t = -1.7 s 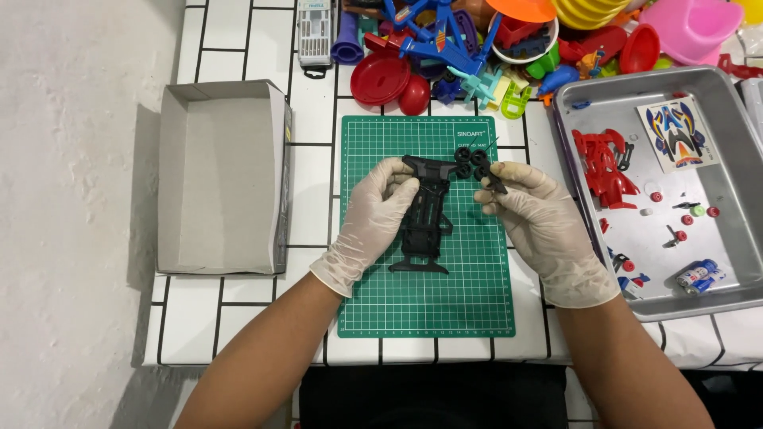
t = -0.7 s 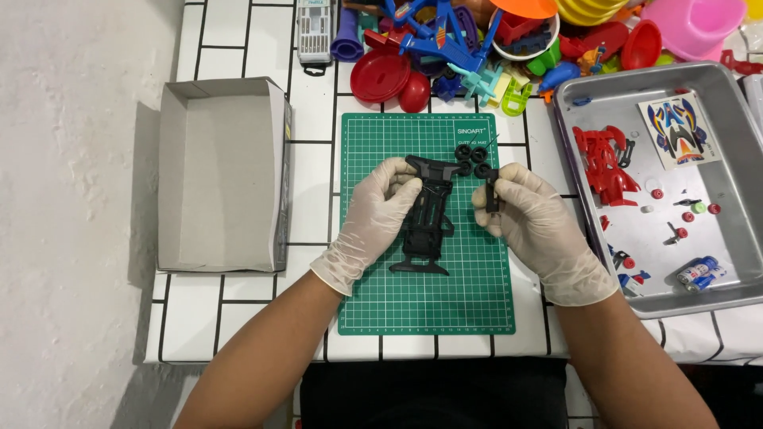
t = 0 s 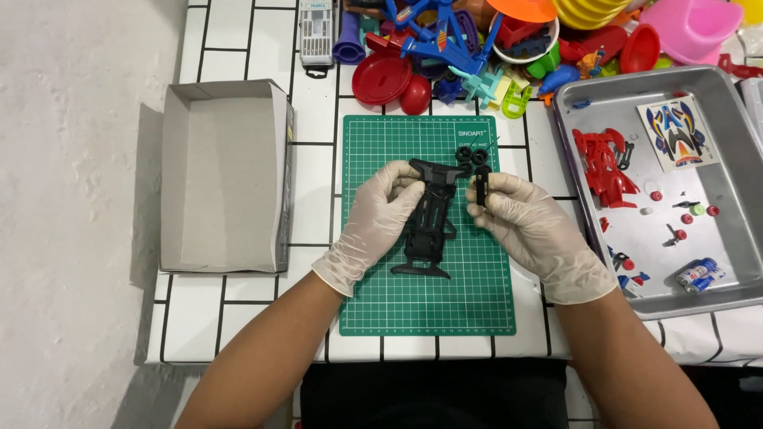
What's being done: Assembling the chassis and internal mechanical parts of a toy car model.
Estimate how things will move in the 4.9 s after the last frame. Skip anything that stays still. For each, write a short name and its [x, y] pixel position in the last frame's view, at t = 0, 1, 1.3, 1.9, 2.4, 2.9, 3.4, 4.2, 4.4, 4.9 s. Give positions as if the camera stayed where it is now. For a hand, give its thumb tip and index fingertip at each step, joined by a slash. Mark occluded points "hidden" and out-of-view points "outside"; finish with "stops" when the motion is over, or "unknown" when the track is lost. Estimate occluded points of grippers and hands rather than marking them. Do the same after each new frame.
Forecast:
black toy car chassis: [429, 217] [435, 225] [435, 225] [432, 224] [432, 223] [440, 217] [439, 219] [451, 215] stops
left hand: [421, 185]/[422, 178] [431, 192]/[431, 184] [431, 192]/[433, 187] [438, 188]/[433, 180] [436, 189]/[432, 183] [433, 190]/[432, 180] [430, 191]/[431, 182] [443, 203]/[439, 192] [451, 208]/[446, 190] [453, 209]/[453, 190]
right hand: [488, 198]/[479, 185] [448, 207]/[456, 189] [448, 203]/[454, 188] [447, 202]/[450, 184] [448, 199]/[453, 186] [456, 197]/[466, 184] [455, 197]/[459, 191] [465, 206]/[471, 192] [461, 211]/[469, 194] [467, 215]/[471, 203]

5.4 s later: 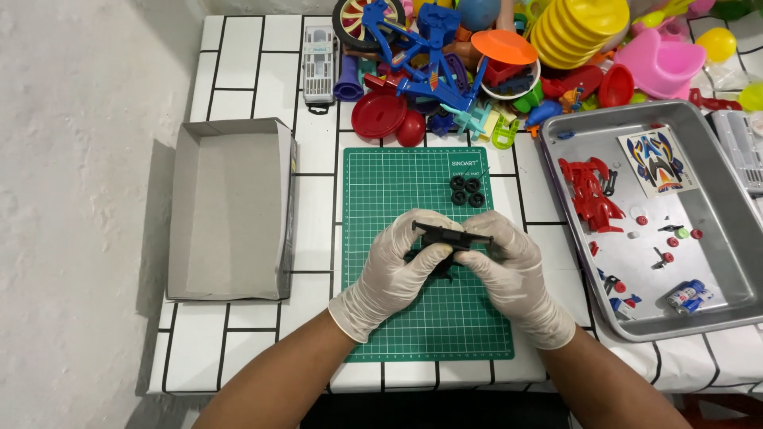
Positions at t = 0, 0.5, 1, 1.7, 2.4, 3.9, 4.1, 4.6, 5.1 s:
black toy car chassis: [446, 247] [443, 248] [446, 258] [440, 256] [450, 251] [449, 256] [444, 257] [451, 247] [465, 245]
left hand: [459, 242]/[457, 227] [458, 249]/[454, 236] [453, 243]/[463, 210] [464, 258]/[455, 242] [437, 232]/[458, 216] [461, 255]/[466, 234] [472, 273]/[468, 234] [463, 259]/[458, 221] [460, 256]/[456, 229]
right hand: [458, 253]/[464, 239] [458, 258]/[464, 245] [456, 257]/[457, 241] [454, 263]/[457, 250] [464, 240]/[474, 226] [469, 253]/[460, 242] [468, 256]/[464, 242] [473, 243]/[469, 234] [476, 241]/[472, 226]

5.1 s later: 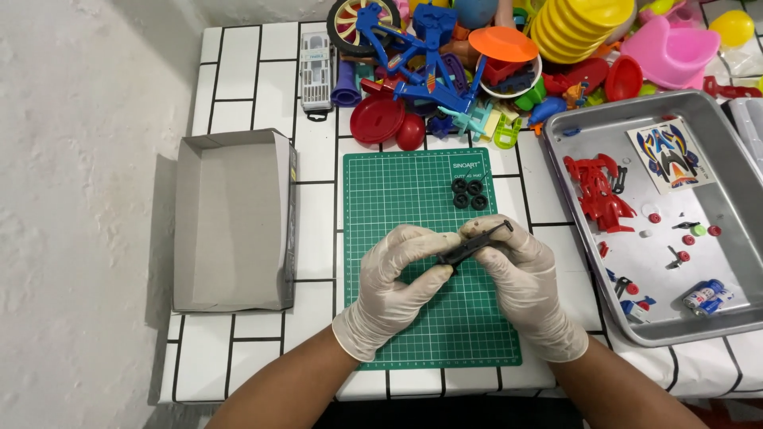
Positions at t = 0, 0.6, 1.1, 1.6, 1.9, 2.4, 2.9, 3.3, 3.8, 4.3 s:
black toy car chassis: [465, 251] [447, 254] [442, 252] [443, 257] [444, 260] [450, 264] [427, 257] [424, 257] [412, 234] [428, 229]
left hand: [458, 264]/[453, 237] [439, 231]/[442, 214] [436, 227]/[434, 213] [443, 226]/[440, 217] [443, 226]/[441, 220] [444, 228]/[439, 223] [429, 215]/[433, 215] [431, 217]/[435, 215] [399, 201]/[402, 193] [397, 193]/[409, 191]
right hand: [477, 246]/[473, 230] [478, 231]/[476, 216] [448, 243]/[453, 207] [455, 234]/[452, 212] [454, 236]/[452, 213] [452, 239]/[447, 220] [455, 239]/[445, 219] [450, 243]/[441, 223] [460, 233]/[452, 224] [461, 227]/[452, 236]

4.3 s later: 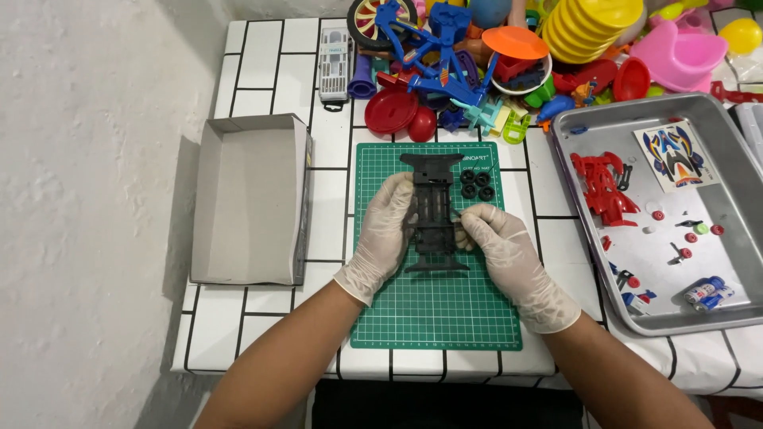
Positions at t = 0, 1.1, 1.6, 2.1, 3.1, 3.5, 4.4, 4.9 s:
black toy car chassis: [434, 216] [446, 239] [450, 249] [450, 252] [447, 256] [443, 256] [444, 250] [432, 233]
left hand: [405, 179]/[417, 179] [438, 222]/[431, 236] [441, 234]/[436, 247] [443, 237]/[434, 251] [447, 240]/[428, 253] [444, 237]/[427, 250] [441, 234]/[428, 247] [422, 218]/[408, 234]
right hand: [466, 216]/[456, 225] [462, 230]/[475, 179] [456, 236]/[459, 191] [459, 234]/[458, 192] [465, 234]/[456, 195] [458, 232]/[460, 194] [457, 231]/[460, 196] [475, 228]/[470, 204]

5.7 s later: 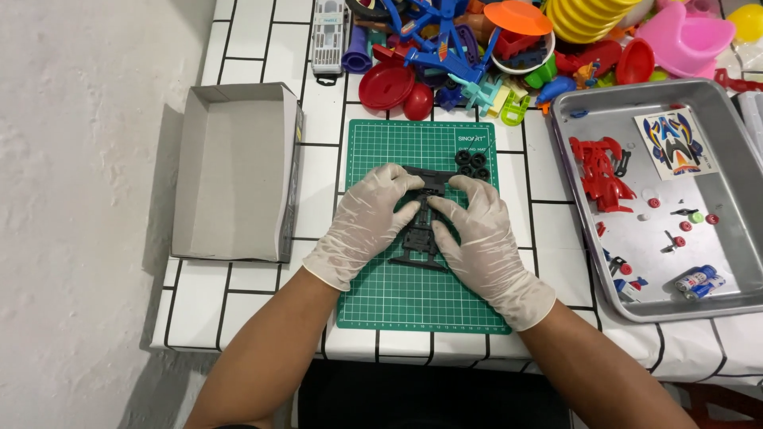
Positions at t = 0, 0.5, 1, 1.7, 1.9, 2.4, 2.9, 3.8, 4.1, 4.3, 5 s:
left hand: [414, 204]/[422, 187] [414, 203]/[424, 182] [421, 197]/[421, 178] [358, 151]/[357, 180] [358, 156]/[348, 185] [351, 140]/[357, 116] [390, 152]/[396, 143] [378, 149]/[387, 145] [377, 148]/[388, 145] [376, 147]/[387, 144] [440, 174]/[447, 166]
right hand: [438, 222]/[433, 202] [438, 224]/[435, 193] [454, 206]/[460, 203] [529, 168]/[520, 150] [516, 187]/[515, 152] [490, 191]/[498, 153] [487, 194]/[492, 161] [683, 247]/[691, 252] [662, 230]/[662, 217] [645, 214]/[647, 205] [719, 260]/[712, 255]

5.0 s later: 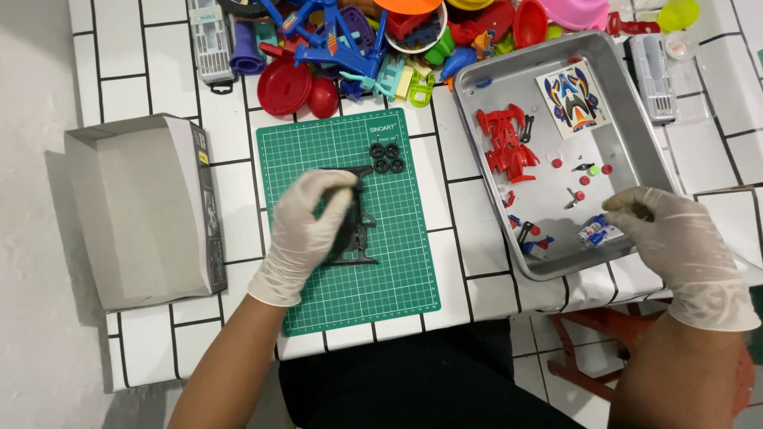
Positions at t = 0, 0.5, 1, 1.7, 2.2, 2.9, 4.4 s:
small silver and blue motor: [531, 249] hidden hidden [365, 198] [375, 216] [397, 198] [386, 205]
left hand: [347, 191]/[353, 181] [544, 229]/[534, 238] [535, 237]/[536, 244] [375, 207]/[368, 191] [380, 226]/[374, 205] [389, 211]/[383, 182] [389, 218]/[387, 180]
right hand: [610, 216]/[607, 210] [572, 239]/[562, 239] [579, 221]/[576, 208] [393, 215]/[388, 206] [398, 214]/[384, 198] [390, 208]/[394, 180] [384, 211]/[379, 195]

